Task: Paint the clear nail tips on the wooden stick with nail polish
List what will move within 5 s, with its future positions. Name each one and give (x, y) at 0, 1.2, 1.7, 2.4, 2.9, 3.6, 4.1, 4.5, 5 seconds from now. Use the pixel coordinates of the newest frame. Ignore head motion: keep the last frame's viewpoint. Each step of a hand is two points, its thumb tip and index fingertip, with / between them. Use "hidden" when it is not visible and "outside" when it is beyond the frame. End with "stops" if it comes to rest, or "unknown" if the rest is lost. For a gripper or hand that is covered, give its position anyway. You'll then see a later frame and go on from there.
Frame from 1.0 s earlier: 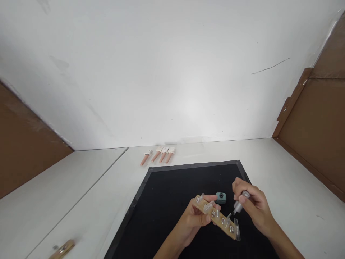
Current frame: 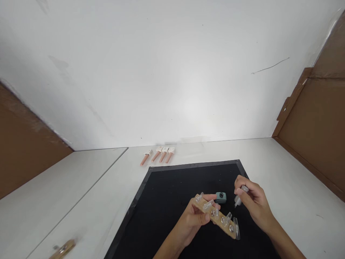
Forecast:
silver nail polish brush cap: (240, 197) (237, 199) (240, 196) (237, 196) (236, 200) (234, 200) (237, 196) (232, 202) (236, 197)
right hand: (236, 185)/(240, 200) (232, 188)/(237, 202) (237, 184)/(238, 197) (230, 183)/(236, 196) (234, 190)/(234, 202) (228, 188)/(233, 201) (233, 184)/(235, 197) (228, 192)/(230, 205) (233, 186)/(233, 199)

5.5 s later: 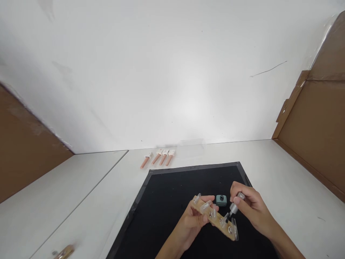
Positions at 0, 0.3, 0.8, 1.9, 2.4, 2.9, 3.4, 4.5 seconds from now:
wooden stick with clear nail tips: (214, 218) (213, 219) (213, 220) (213, 214) (215, 217) (220, 223) stops
silver nail polish brush cap: (236, 204) (238, 198) (240, 193) (243, 185) (235, 186) (228, 190) (230, 189) (231, 188)
left hand: (209, 218)/(211, 199) (207, 221)/(209, 200) (207, 224)/(209, 203) (211, 224)/(211, 208) (212, 228)/(213, 209) (216, 234)/(219, 212) (216, 232)/(219, 211) (215, 231)/(218, 209)
right hand: (232, 195)/(234, 208) (235, 186)/(236, 200) (239, 182)/(236, 193) (244, 172)/(242, 183) (231, 182)/(230, 189) (225, 189)/(224, 195) (226, 186)/(226, 194) (226, 185)/(226, 193)

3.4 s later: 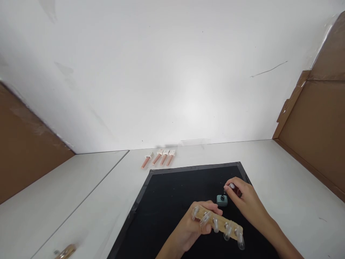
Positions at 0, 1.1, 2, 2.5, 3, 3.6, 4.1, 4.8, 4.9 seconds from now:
silver nail polish brush cap: (230, 188) (230, 187) (231, 187) (232, 186) (231, 186) (229, 188) (229, 188) (234, 189) (235, 195)
left hand: (214, 230)/(217, 209) (213, 229)/(216, 208) (213, 229)/(216, 207) (213, 230)/(216, 207) (214, 232)/(217, 208) (214, 229)/(217, 207) (213, 230)/(216, 207) (208, 229)/(211, 204) (208, 228)/(211, 204)
right hand: (225, 185)/(225, 193) (225, 184)/(226, 192) (227, 183)/(227, 192) (227, 183)/(227, 192) (226, 183)/(227, 193) (226, 185)/(226, 194) (226, 186)/(225, 194) (232, 179)/(229, 191) (233, 183)/(230, 197)

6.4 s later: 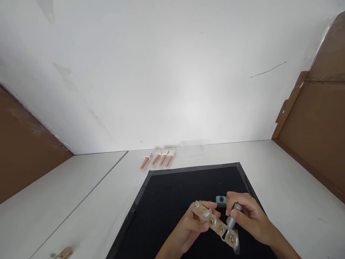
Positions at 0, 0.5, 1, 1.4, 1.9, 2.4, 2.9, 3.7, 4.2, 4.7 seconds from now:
silver nail polish brush cap: (233, 218) (240, 206) (237, 205) (236, 212) (233, 214) (236, 212) (234, 214) (232, 211) (233, 208) (233, 208)
left hand: (210, 229)/(213, 206) (209, 231)/(212, 208) (209, 229)/(213, 206) (209, 221)/(213, 202) (208, 219)/(213, 202) (206, 219)/(212, 202) (206, 218)/(212, 201) (206, 224)/(211, 204) (207, 228)/(211, 206) (206, 230)/(211, 206)
right hand: (229, 209)/(230, 222) (238, 192)/(236, 207) (231, 193)/(235, 209) (236, 205)/(231, 215) (230, 208)/(230, 220) (235, 204)/(231, 214) (232, 207)/(230, 218) (229, 200)/(229, 213) (229, 197)/(229, 210) (225, 195)/(229, 211)

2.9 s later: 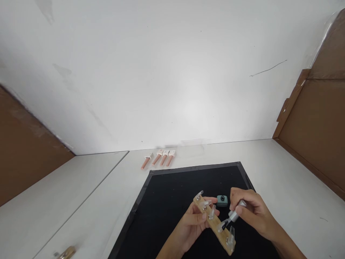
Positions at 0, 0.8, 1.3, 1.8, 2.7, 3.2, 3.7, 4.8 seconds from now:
left hand: (208, 216)/(213, 200) (208, 223)/(212, 203) (209, 227)/(213, 205) (208, 229)/(212, 205) (208, 228)/(212, 206) (208, 225)/(213, 203) stops
right hand: (234, 205)/(232, 217) (231, 199)/(230, 212) (231, 195)/(231, 209) (227, 193)/(231, 209) (228, 195)/(233, 210) (229, 206)/(227, 217) (234, 197)/(234, 212) (230, 204)/(227, 214)

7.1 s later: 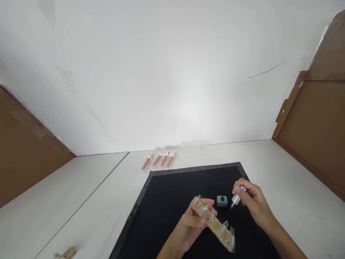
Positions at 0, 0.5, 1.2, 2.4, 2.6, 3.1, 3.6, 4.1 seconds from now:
wooden stick with clear nail tips: (212, 223) (213, 220) (207, 205) stops
silver nail polish brush cap: (238, 196) (230, 189) (231, 188) (231, 187) (231, 187) (230, 189) (231, 188) (229, 190)
left hand: (206, 223)/(210, 202) (207, 214)/(211, 197) (202, 191)/(210, 186) (206, 202)/(209, 187) stops
right hand: (233, 184)/(234, 197) (226, 185)/(228, 195) (227, 185)/(227, 194) (228, 186)/(228, 193) (228, 185)/(228, 193) (227, 186)/(227, 195) stops

